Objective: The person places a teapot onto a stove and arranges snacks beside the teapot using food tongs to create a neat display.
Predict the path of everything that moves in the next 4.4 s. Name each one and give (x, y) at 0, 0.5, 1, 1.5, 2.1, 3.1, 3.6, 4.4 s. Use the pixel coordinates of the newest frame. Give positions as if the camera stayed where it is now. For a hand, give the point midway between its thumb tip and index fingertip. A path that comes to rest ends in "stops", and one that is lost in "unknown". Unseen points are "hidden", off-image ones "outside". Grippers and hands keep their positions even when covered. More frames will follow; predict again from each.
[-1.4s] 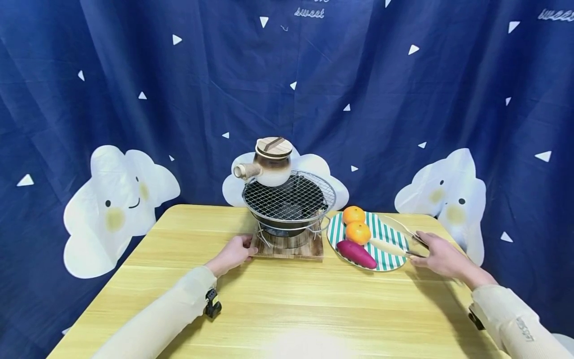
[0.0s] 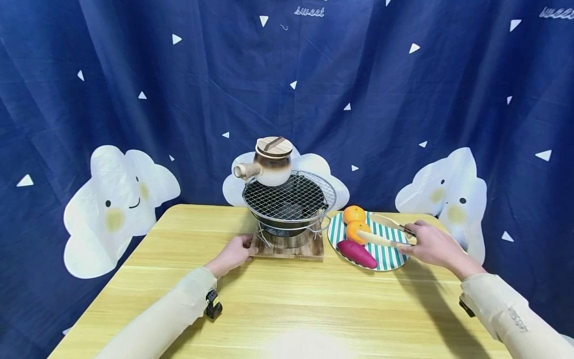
metal food tongs with cream tips: (402, 236) (399, 236) (396, 237) (395, 238) (395, 237) (405, 223) (408, 216) (404, 197)
orange tangerine: (359, 233) (359, 233) (359, 233) (359, 233) (359, 233) (367, 219) (367, 211) (362, 195)
right hand: (400, 239) (396, 239) (395, 240) (393, 241) (393, 240) (404, 226) (406, 219) (404, 198)

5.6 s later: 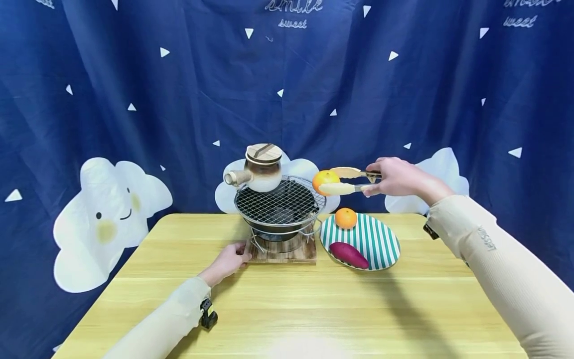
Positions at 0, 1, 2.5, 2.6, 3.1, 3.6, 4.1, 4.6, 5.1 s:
metal food tongs with cream tips: (364, 181) (343, 178) (327, 176) (327, 176) (327, 176) (327, 177) (331, 176) (343, 179) (354, 185)
orange tangerine: (326, 183) (307, 181) (297, 179) stops
right hand: (364, 184) (342, 179) (328, 176) (328, 176) (328, 177) (328, 177) (331, 178) (342, 180) (353, 187)

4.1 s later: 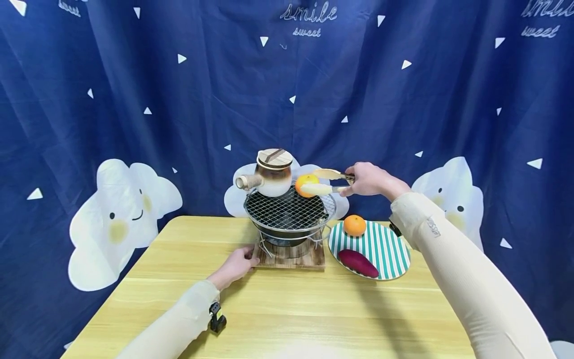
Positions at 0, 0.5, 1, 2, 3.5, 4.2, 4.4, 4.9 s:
metal food tongs with cream tips: (342, 182) (354, 185) (365, 192) (382, 204) (386, 225) (384, 228) stops
right hand: (342, 184) (353, 186) (364, 194) (381, 206) (384, 226) (384, 231) stops

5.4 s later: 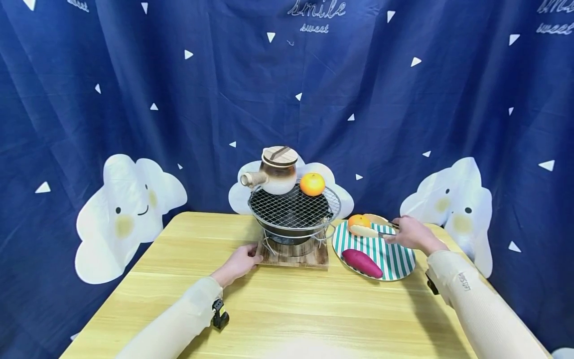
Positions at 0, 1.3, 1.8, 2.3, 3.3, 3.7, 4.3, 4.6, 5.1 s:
metal food tongs with cream tips: (387, 229) (398, 227) (401, 223) (402, 216) (407, 205) (407, 200) (399, 194) (390, 192) (375, 191)
orange tangerine: (359, 225) (366, 223) (366, 220) (364, 213) (366, 204) (364, 199) (355, 195) (347, 193) (333, 193)
right hand: (388, 233) (398, 231) (400, 224) (401, 218) (407, 206) (405, 203) (397, 196) (389, 194) (373, 193)

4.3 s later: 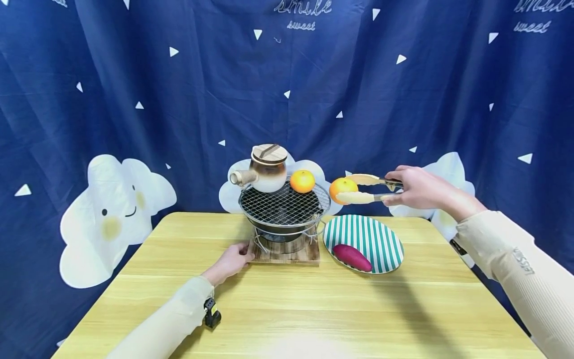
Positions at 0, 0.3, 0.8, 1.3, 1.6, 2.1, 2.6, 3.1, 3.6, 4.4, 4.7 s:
metal food tongs with cream tips: (386, 189) (377, 188) (363, 187) (349, 187) (342, 186) (333, 186) (329, 187) (329, 187) (333, 188) (358, 192) (368, 196)
orange tangerine: (343, 191) (336, 190) (322, 190) (308, 192) (302, 192) (295, 192) stops
right hand: (384, 192) (376, 190) (361, 189) (346, 187) (339, 187) (331, 186) (327, 187) (326, 187) (331, 187) (356, 193) (365, 197)

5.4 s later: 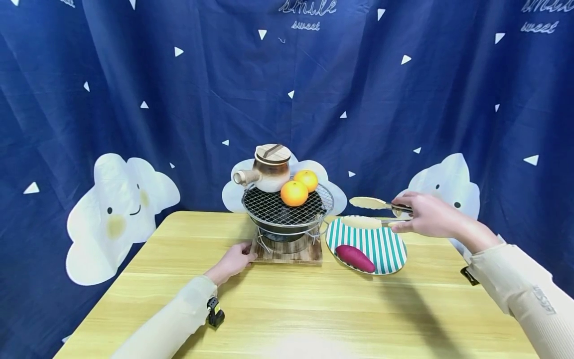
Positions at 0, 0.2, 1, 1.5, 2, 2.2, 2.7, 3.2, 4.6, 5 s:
metal food tongs with cream tips: (393, 214) (396, 221) (401, 239) (402, 248) (400, 252) (399, 254) (395, 257) (392, 256) (397, 250) (399, 241)
purple sweet potato: (355, 258) (355, 258) (355, 258) (355, 258) (355, 258) (355, 258) (355, 258) (354, 256) (356, 249) (357, 240)
right hand: (391, 217) (393, 222) (398, 242) (398, 250) (395, 258) (395, 259) (390, 261) (388, 262) (392, 256) (394, 246)

